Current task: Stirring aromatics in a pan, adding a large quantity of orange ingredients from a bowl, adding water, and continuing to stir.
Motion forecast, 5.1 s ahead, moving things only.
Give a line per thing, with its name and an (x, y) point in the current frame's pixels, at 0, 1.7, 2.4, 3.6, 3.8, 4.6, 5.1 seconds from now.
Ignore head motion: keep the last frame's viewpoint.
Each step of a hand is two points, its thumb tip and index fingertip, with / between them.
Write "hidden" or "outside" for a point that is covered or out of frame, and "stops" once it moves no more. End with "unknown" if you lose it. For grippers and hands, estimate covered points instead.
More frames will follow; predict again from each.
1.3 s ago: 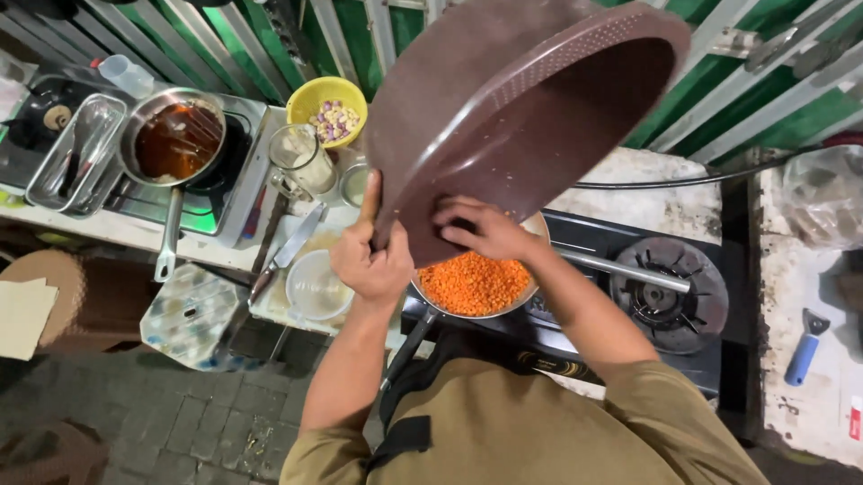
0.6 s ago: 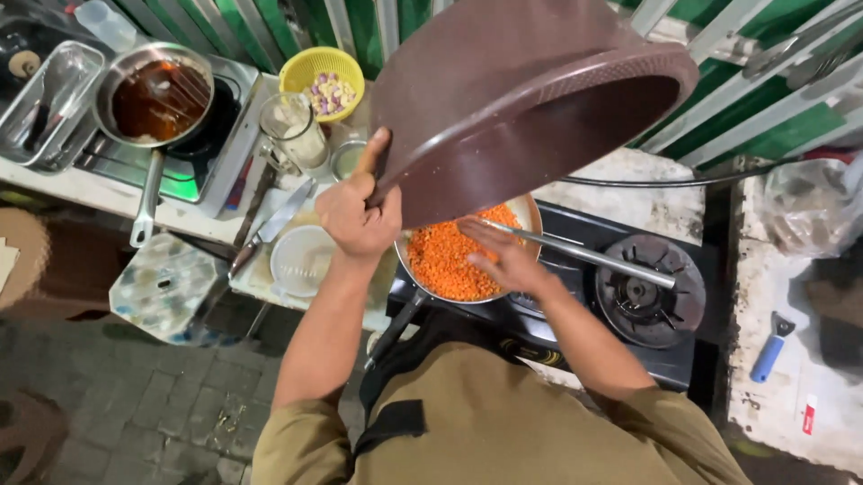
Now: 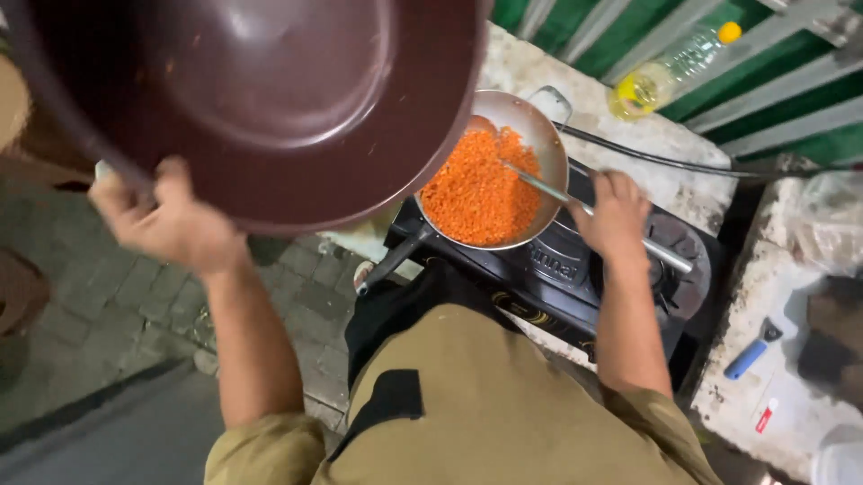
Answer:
large brown plastic basin: (263, 67) outside (85, 184) (110, 174) stops
long-handled steel ladle: (580, 206) (504, 239) (481, 248) (517, 262) (512, 275) (560, 249) (566, 229)
translucent plastic measuring jug: (311, 180) (311, 180) (311, 180) (314, 175) (317, 177) (319, 181) (347, 179)
left hand: (170, 170)/(151, 198) outside (60, 240)/(44, 256) (283, 182)/(283, 192) (284, 177)/(291, 194) (280, 185)/(282, 207) (300, 173)/(294, 210)
right hand: (568, 207)/(588, 177) (483, 315)/(497, 292) (451, 304)/(473, 285) (513, 349)/(531, 323) (524, 339)/(533, 311) (573, 322)/(585, 295) (585, 297)/(593, 269)

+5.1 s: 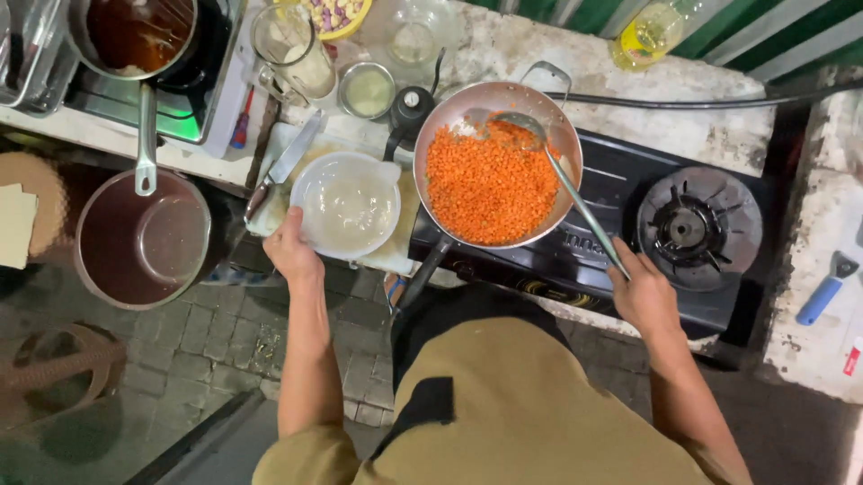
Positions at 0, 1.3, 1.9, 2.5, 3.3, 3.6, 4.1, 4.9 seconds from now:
long-handled steel ladle: (580, 203) (570, 231) (577, 234) (576, 237) (586, 245) (594, 252) (607, 237) (602, 205)
translucent plastic measuring jug: (345, 205) (404, 153) (420, 124) (428, 106) (423, 85) (429, 64) (463, 54) (328, 186)
left hand: (299, 210)/(301, 247) (367, 124)/(351, 165) (394, 90)/(378, 128) (420, 78)/(399, 112) (468, 93)/(435, 107) (490, 107)/(459, 115) (517, 129)/(478, 155) (304, 203)/(324, 217)
right hand: (613, 271)/(617, 240) (597, 275)/(590, 249) (602, 273)/(595, 246) (598, 277)/(589, 249) (613, 293)/(606, 265) (621, 302)/(613, 272) (621, 303)/(629, 258) (636, 271)/(631, 231)

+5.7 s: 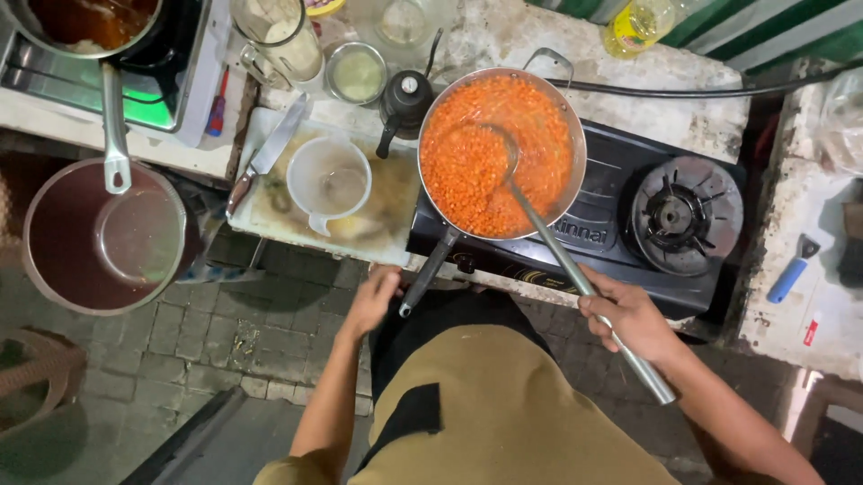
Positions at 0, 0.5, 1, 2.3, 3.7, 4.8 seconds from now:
long-handled steel ladle: (556, 249) (585, 176) (602, 283) (595, 273) (587, 277) (597, 227)
left hand: (393, 274)/(400, 272) (370, 420)/(363, 354) (419, 419)/(403, 371) (421, 389)/(416, 353) (414, 387)/(414, 357) (414, 388)/(415, 357)
right hand: (584, 301)/(576, 271) (618, 248)/(618, 206) (619, 319)/(610, 278) (613, 314)/(605, 274) (609, 319)/(602, 280) (610, 285)/(617, 244)

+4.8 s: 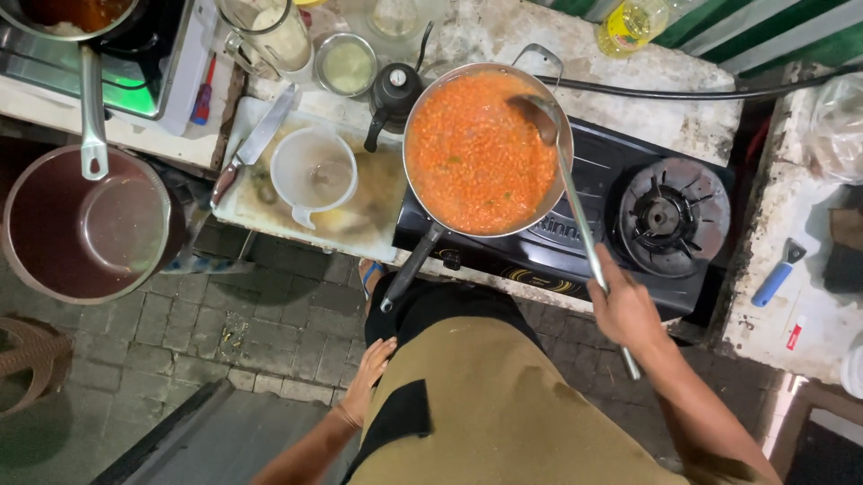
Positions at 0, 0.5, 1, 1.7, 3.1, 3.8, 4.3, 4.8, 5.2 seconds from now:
long-handled steel ladle: (583, 226) (557, 272) (578, 209) (560, 282) (567, 279) (582, 200) (563, 274) (566, 230) (587, 218)
right hand: (594, 285)/(602, 244) (579, 312)/(566, 277) (592, 272)/(600, 229) (584, 321)/(569, 286) (593, 315)/(579, 280) (597, 266)/(604, 223) (587, 312)/(578, 275) (588, 289)/(592, 246) (601, 279)/(610, 237)

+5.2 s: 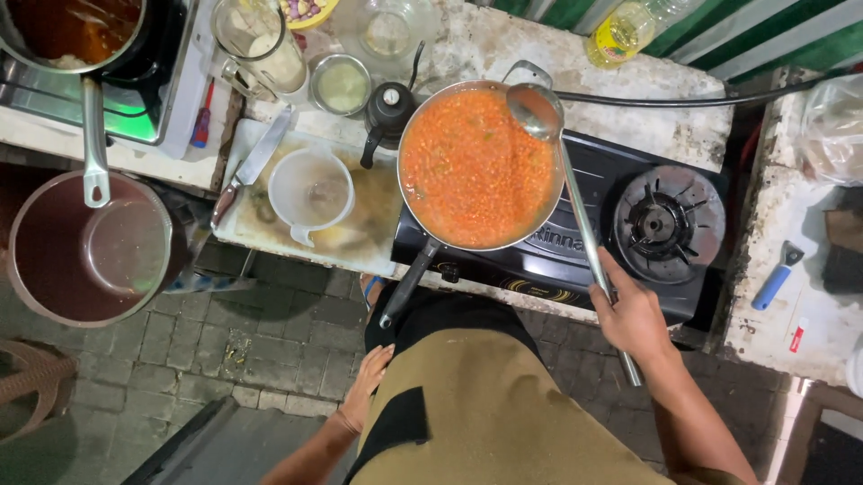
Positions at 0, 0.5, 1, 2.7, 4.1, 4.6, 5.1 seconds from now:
long-handled steel ladle: (584, 226) (569, 287) (564, 243) (541, 260) stops
right hand: (596, 290)/(604, 248) (592, 323)/(578, 293) (582, 301)/(581, 257) (490, 457)/(482, 460) (652, 471)/(643, 467) (663, 393)/(654, 387) (607, 392)/(597, 392)

